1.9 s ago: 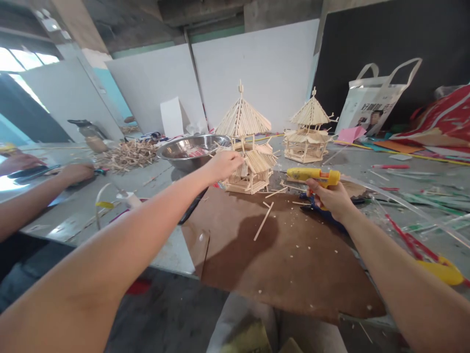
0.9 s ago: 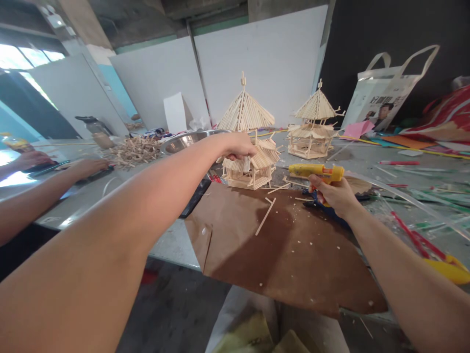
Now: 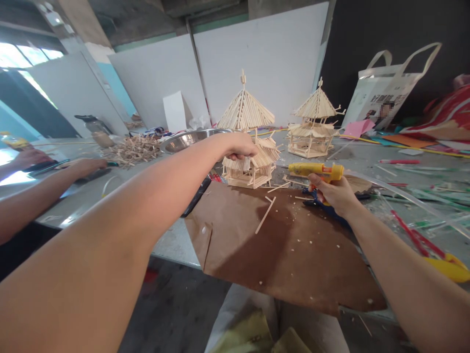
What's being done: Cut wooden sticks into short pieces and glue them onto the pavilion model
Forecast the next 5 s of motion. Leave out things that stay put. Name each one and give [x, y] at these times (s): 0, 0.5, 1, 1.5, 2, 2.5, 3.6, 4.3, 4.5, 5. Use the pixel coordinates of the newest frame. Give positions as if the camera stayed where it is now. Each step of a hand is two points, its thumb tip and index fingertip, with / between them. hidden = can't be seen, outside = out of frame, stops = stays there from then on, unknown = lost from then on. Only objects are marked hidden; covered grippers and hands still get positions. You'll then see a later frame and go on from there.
left hand: [251, 159]/[250, 155] [252, 159]/[250, 154] [252, 160]/[251, 156] [251, 160]/[249, 156] [251, 159]/[250, 155] [252, 160]/[249, 154] [251, 159]/[248, 152] [237, 176]/[235, 184] [244, 181]/[247, 180] [251, 180]/[252, 182]

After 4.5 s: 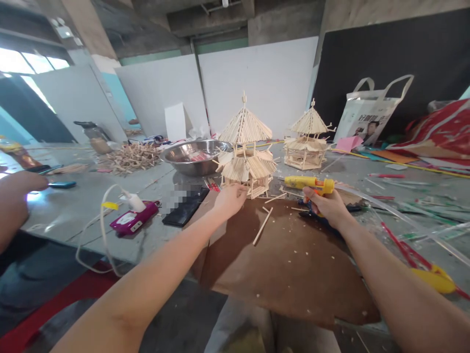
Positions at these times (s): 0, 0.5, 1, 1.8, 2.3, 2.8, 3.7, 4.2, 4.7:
short wooden stick piece: [266, 210] [266, 210] [266, 210] [266, 210] [265, 210] [257, 198] [255, 202] [256, 230] [256, 230]
left hand: [244, 192]/[246, 191] [251, 191]/[251, 193] [258, 191]/[256, 188] [262, 209]/[265, 207] [264, 211]/[264, 211] [260, 203]/[263, 204] [259, 196]/[257, 202] [260, 202]/[259, 206] [263, 208]/[266, 208]

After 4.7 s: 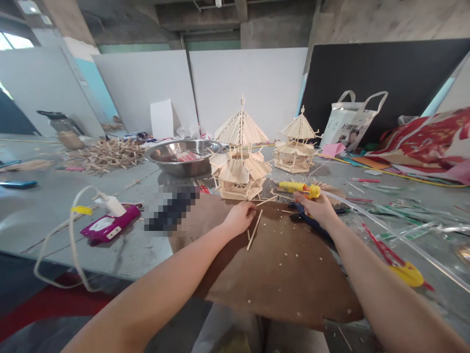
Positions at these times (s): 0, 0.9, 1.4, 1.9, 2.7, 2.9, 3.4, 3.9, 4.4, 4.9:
yellow hot glue gun: [302, 189] [301, 190] [301, 191] [301, 190] [303, 189] [317, 183] [345, 178] [345, 198] [336, 191] [342, 194]
long thin wooden stick: [267, 201] [269, 201] [270, 200] [271, 199] [270, 198] [270, 204] [272, 211] [272, 209] [266, 205] [260, 196]
left hand: [255, 212]/[257, 211] [263, 207]/[260, 208] [262, 207]/[259, 207] [262, 207]/[260, 209] [260, 206]/[258, 208] [260, 207]/[258, 210] [262, 209]/[259, 210] [266, 214]/[261, 214] [261, 211]/[257, 212] [253, 202]/[251, 206]

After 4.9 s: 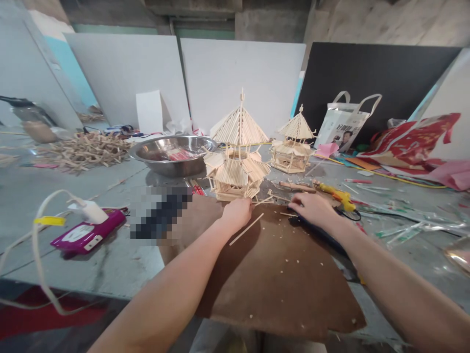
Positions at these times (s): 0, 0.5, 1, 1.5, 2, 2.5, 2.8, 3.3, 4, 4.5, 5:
blue-handled cutters: [311, 226] [311, 226] [311, 226] [311, 226] [311, 226] [311, 226] [311, 226] [310, 205] [310, 185] [295, 199] [296, 213]
wooden stick: [246, 229] [246, 229] [246, 229] [246, 229] [257, 221] [269, 210] [268, 205] [275, 207] [283, 205] [280, 212] [227, 207]
left hand: [252, 206]/[249, 209] [254, 211]/[251, 214] [257, 204]/[255, 212] [253, 211]/[250, 213] [253, 222]/[250, 221] [266, 208]/[268, 211] [266, 208]/[270, 206] [272, 207]/[273, 214] [283, 210]/[283, 218] [271, 219]/[266, 224] [215, 211]/[225, 205]
right hand: [291, 204]/[293, 207] [283, 219]/[281, 222] [282, 217]/[279, 218] [282, 222]/[277, 221] [283, 218]/[280, 219] [293, 207]/[289, 203] [306, 218]/[317, 222] [317, 216]/[320, 221] [316, 211]/[324, 220] [299, 216]/[304, 226] [304, 221]/[313, 234]

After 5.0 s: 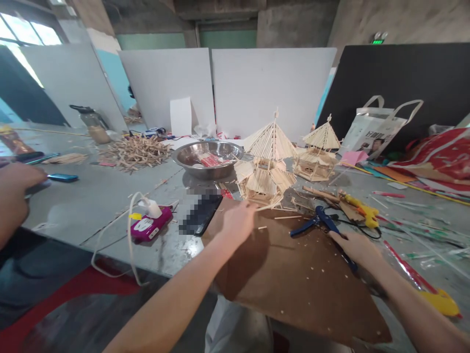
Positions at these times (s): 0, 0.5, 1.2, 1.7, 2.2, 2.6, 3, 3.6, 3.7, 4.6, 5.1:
black smartphone: [201, 214] [207, 207] [208, 207] [230, 222] [233, 230] [231, 230] [232, 231] [231, 230] [232, 229] [231, 231] [233, 226]
wooden stick: [254, 209] [214, 202] [218, 195] [245, 208] [250, 218] [240, 212] [220, 192] [228, 199] [228, 198] [228, 195] [300, 206]
left hand: [251, 214]/[257, 209] [219, 210]/[204, 202] [221, 202]/[206, 197] [244, 215]/[232, 203] [247, 225]/[237, 214] [246, 220]/[233, 206] [225, 197]/[225, 205] [232, 203]/[227, 213] [231, 202]/[227, 213] [225, 197]/[229, 205] [291, 214]/[292, 219]
right hand: [330, 230]/[337, 243] [330, 231]/[336, 242] [331, 231]/[336, 242] [331, 231]/[335, 241] [331, 231]/[335, 240] [332, 231]/[343, 240] [250, 280]/[261, 278] [203, 308]/[224, 289] [202, 307]/[222, 289] [253, 274]/[265, 275] [322, 227]/[328, 227]

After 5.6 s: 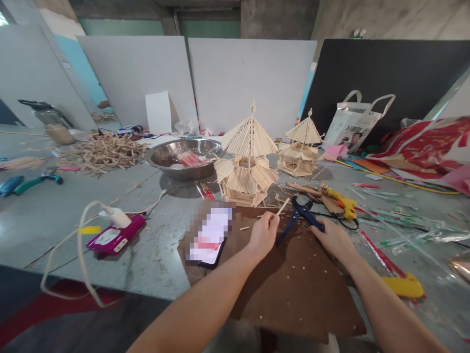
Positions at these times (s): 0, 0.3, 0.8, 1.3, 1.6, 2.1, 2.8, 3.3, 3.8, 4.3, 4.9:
blue-handled cutters: [302, 215] [304, 206] [305, 212] [309, 210] [317, 213] [319, 223] [310, 228] [310, 232] [306, 236] stops
wooden stick: [281, 209] [288, 212] [290, 212] [287, 208] [286, 206] [289, 208] [294, 213] [293, 221] [290, 227] [288, 227] [286, 227]
left hand: [278, 217]/[278, 223] [285, 217]/[283, 226] [288, 220]/[287, 231] [285, 219]/[287, 222] [282, 217]/[283, 223] [284, 218]/[283, 228] [287, 222]/[287, 230] [284, 230]/[282, 235] [283, 235]/[280, 235] [279, 238]/[281, 236] [277, 236]/[279, 235]
right hand: [313, 227]/[314, 224] [310, 224]/[309, 222] [306, 236]/[295, 219] [306, 236]/[292, 221] [316, 232]/[310, 225] [327, 242]/[311, 222] [319, 246]/[304, 227] [320, 250]/[315, 247] [301, 245]/[310, 256] [301, 245]/[310, 255] [299, 245]/[302, 248]

